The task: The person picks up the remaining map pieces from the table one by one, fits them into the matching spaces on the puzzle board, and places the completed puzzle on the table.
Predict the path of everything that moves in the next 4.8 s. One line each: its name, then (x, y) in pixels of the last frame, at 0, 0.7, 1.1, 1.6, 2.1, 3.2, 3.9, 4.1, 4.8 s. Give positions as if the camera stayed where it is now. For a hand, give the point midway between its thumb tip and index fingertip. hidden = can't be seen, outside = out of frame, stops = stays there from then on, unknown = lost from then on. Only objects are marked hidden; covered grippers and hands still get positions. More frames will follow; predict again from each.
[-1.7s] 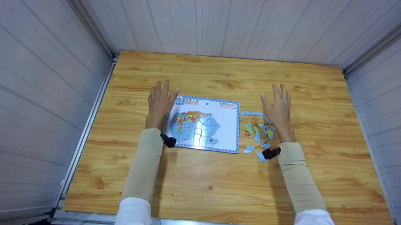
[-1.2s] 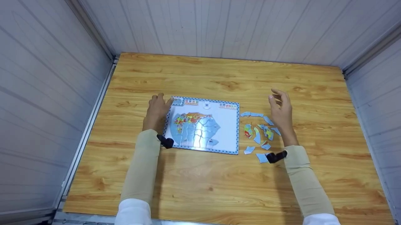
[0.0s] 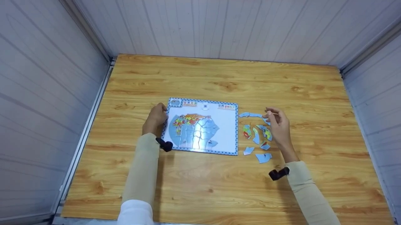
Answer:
right hand: (266, 109) (266, 122) (267, 128) (266, 131) (266, 132) (264, 140) (265, 145) (266, 147) (265, 154)

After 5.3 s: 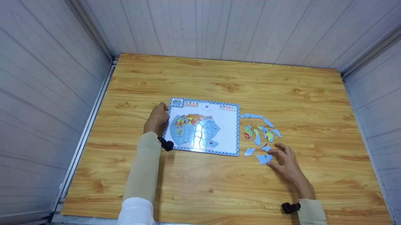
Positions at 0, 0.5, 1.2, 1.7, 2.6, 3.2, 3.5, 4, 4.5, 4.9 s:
large blue puzzle piece with dark mark: (264, 159) (265, 159) (263, 156) (265, 150) (252, 139) (241, 135) (237, 133) (229, 134) (224, 135) (221, 137)
right hand: (266, 157) (267, 157) (268, 154) (271, 147) (259, 132) (248, 129) (244, 127) (236, 126) (230, 127) (227, 127)

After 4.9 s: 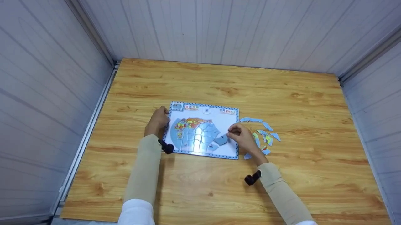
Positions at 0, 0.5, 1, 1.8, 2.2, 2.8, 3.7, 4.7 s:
right hand: (226, 131) (223, 131) (220, 131) (218, 132) (218, 132) (218, 132) (219, 136) (221, 136)

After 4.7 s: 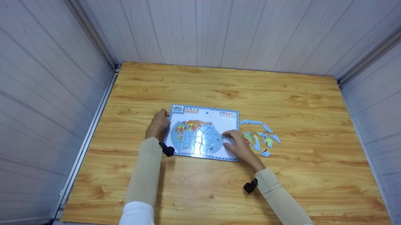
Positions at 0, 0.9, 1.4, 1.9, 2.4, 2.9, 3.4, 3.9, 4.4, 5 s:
right hand: (221, 138) (233, 133) (239, 132) (247, 134) (252, 138) (255, 145) (251, 151) (249, 155) stops

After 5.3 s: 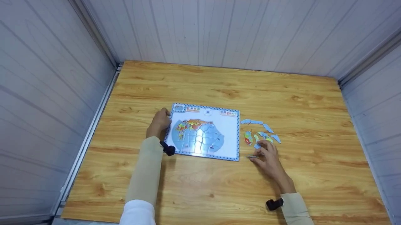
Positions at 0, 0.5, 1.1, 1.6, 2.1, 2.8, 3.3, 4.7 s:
small plain blue puzzle piece: (253, 156) (253, 149) (247, 141) (233, 145) (226, 148) (222, 153) stops
right hand: (251, 156) (252, 151) (245, 142) (234, 143) (226, 146) (223, 149) (220, 149) (224, 149)

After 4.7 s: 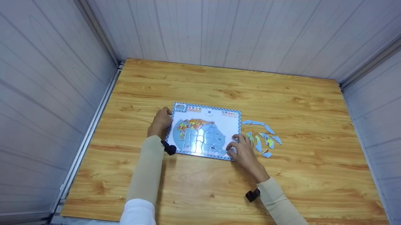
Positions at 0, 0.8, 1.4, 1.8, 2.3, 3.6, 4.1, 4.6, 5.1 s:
right hand: (225, 150) (224, 151) (224, 151) (226, 147) (234, 144) (257, 146) (265, 149) stops

